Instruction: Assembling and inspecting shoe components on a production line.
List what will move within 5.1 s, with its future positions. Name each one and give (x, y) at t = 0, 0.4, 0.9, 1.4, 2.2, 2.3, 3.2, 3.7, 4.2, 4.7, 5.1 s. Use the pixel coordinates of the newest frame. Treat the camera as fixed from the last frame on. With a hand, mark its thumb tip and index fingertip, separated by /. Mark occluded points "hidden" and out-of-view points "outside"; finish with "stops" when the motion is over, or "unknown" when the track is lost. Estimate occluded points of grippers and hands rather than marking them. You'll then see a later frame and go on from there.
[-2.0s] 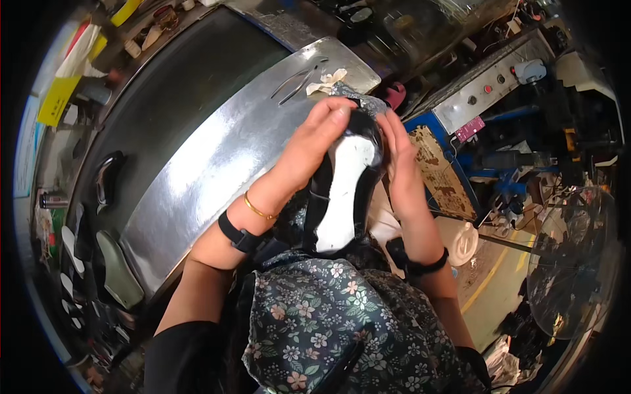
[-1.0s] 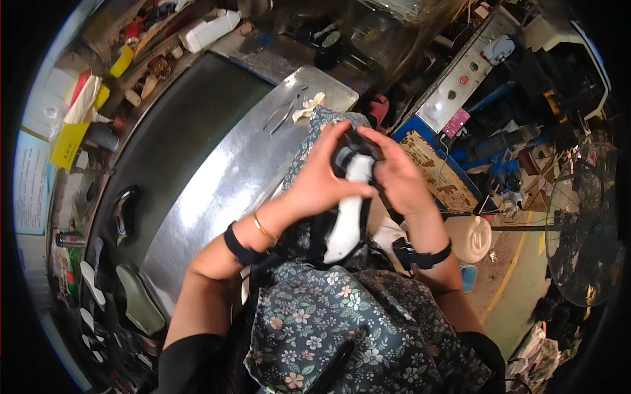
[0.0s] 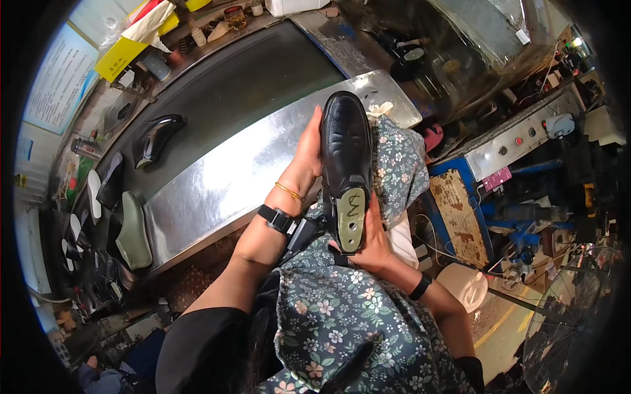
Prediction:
black leather shoe on green last marked 3: (347, 167) (340, 168) (328, 170) (327, 171) (328, 172) (328, 172) (328, 172) (391, 157) (430, 86) (416, 78) (416, 78)
black leather shoe on green last: (157, 139) (157, 139) (157, 139) (157, 139) (157, 139) (157, 139) (157, 139) (157, 139) (157, 139) (213, 97) (222, 67)
left hand: (318, 107)/(348, 116) (312, 111)/(343, 117) (292, 110)/(324, 113) (288, 112)/(318, 113) (290, 113)/(319, 113) (289, 113)/(320, 113) (289, 117)/(320, 118) (343, 115)/(363, 122) (246, 138)/(248, 134) (193, 117)/(199, 107) (194, 100)/(192, 67)
right hand: (335, 248)/(369, 208) (341, 246)/(355, 212) (344, 244)/(347, 219) (344, 244)/(346, 221) (342, 247)/(348, 219) (343, 247)/(347, 219) (340, 249)/(353, 213) (406, 227)/(435, 185) (420, 88)/(439, 87) (428, 224)/(428, 217) (425, 158)/(424, 144)

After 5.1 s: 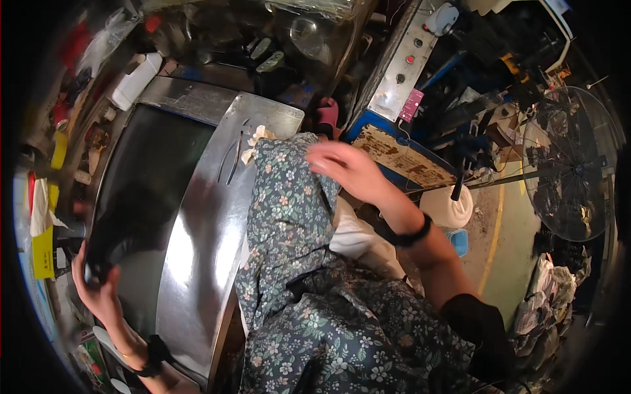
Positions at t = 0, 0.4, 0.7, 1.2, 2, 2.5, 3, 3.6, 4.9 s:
black leather shoe on green last: (106, 251) (324, 273) (333, 254) (325, 237) (312, 229) (311, 224) (324, 231) (318, 232) (220, 71)
left hand: (114, 266)/(91, 244) (306, 237)/(266, 176) (315, 226)/(288, 175) (310, 210)/(288, 174) (237, 182)/(255, 151) (288, 230)/(269, 213) (320, 173)/(329, 164) (325, 189)/(317, 160) (199, 256)/(185, 244)
right hand: (320, 164)/(312, 148) (284, 221)/(277, 198) (315, 209)/(300, 179) (365, 183)/(337, 192) (328, 231)/(321, 198) (318, 236)/(330, 195) (371, 178)/(337, 166) (334, 189)/(321, 167) (239, 104)/(236, 95)

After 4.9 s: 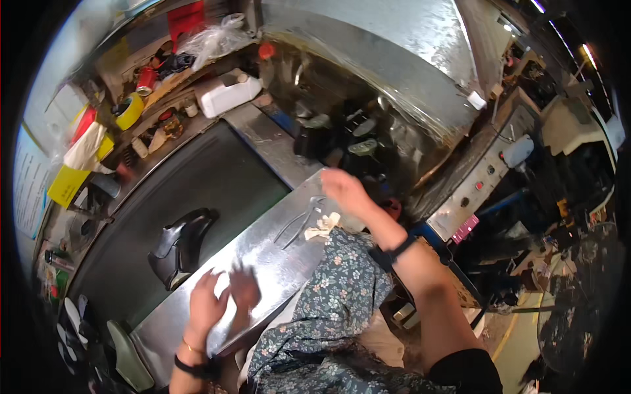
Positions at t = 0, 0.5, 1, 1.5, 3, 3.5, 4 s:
black leather shoe on last with green dot: (181, 246) (196, 237) (353, 319) (362, 346) (364, 336) (361, 332) (358, 330)
left hand: (227, 292)/(220, 275) (190, 237)/(186, 213) (304, 349)/(326, 341) (349, 339)/(364, 284) (336, 309)/(352, 290) (317, 313)/(341, 289) (348, 309)/(355, 287)
right hand: (325, 179)/(324, 167) (398, 326)/(397, 319) (358, 252)/(362, 234) (353, 332)/(366, 313) (372, 322)/(374, 309) (359, 316)/(361, 301) (373, 296)/(379, 294)

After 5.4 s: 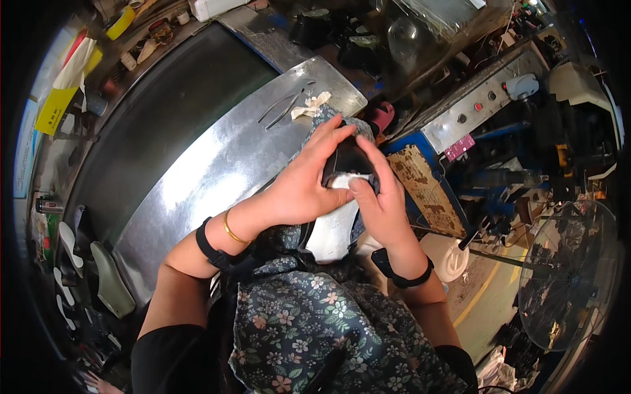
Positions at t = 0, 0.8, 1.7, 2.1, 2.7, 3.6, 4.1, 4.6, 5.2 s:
black leather shoe on last with green dot: (337, 202) (341, 217) (323, 204) (342, 201) (342, 214) (335, 215) (403, 228) (353, 212) (318, 177)
left hand: (349, 194)/(352, 129) (352, 178)/(347, 137) (317, 174)/(309, 156) (329, 189)/(329, 167) (384, 168)/(381, 151) (374, 196)/(382, 144) (393, 315)/(441, 264) (259, 121)/(295, 128) (307, 81)/(322, 101)
right hand: (348, 187)/(363, 144) (361, 191)/(356, 185) (343, 202)/(362, 167) (356, 206)/(380, 176) (399, 156)/(379, 136) (382, 161)/(375, 141) (465, 220)/(417, 181) (395, 272)/(392, 222) (307, 251)/(345, 205)

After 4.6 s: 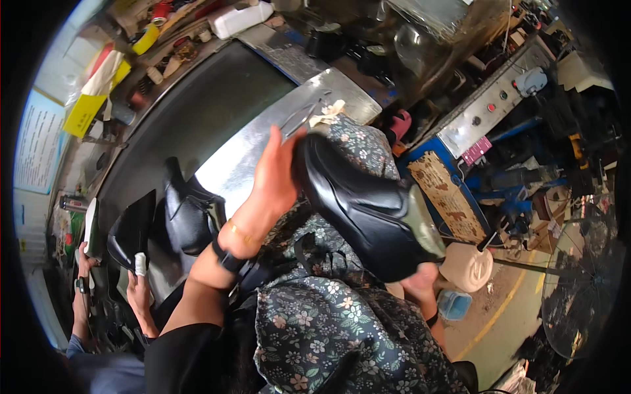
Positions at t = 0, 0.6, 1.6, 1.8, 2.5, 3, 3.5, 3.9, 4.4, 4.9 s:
black leather shoe on last with green dot: (367, 209) (333, 177) (334, 179) (332, 178) (335, 178) (334, 178) (328, 179) (330, 180) (383, 143) (348, 59)
left hand: (277, 125)/(311, 133) (320, 89)/(335, 107) (301, 122)/(325, 129) (295, 134)/(322, 139) (315, 147)/(326, 134) (310, 143)/(325, 134) (301, 109)/(324, 113) (309, 96)/(331, 104) (298, 109)/(309, 105) (321, 142)/(308, 121)
right hand: (409, 269)/(407, 220) (325, 250)/(359, 202) (327, 252)/(362, 206) (328, 253)/(361, 203) (332, 252)/(368, 202) (331, 251)/(368, 206) (326, 251)/(359, 209) (327, 256)/(359, 211) (447, 166)/(421, 138) (333, 53)/(367, 49)

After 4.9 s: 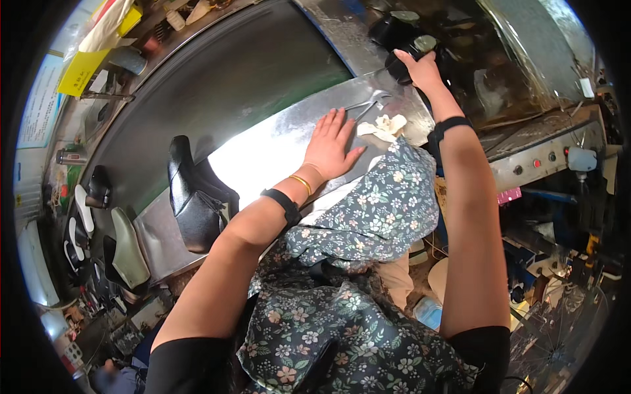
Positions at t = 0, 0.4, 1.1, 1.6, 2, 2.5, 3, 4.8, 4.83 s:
black leather ankle shoe on green last: (200, 200) (200, 200) (259, 239) (395, 248) (400, 250) (393, 248) (379, 246) (379, 263) (379, 262)
left hand: (359, 148)/(350, 119) (301, 149)/(292, 125) (226, 204)/(244, 126) (381, 270)/(418, 223) (396, 252)/(428, 208) (409, 244)/(415, 190) (396, 245)/(402, 188) (412, 224)/(419, 202) (412, 235)/(418, 209)
right hand: (398, 47)/(434, 52) (435, 202)/(429, 184) (394, 243)/(387, 225) (420, 235)/(443, 213) (404, 250)/(426, 217) (409, 281)/(416, 254) (410, 240)/(387, 228) (437, 218)/(417, 192) (427, 215)/(411, 191)

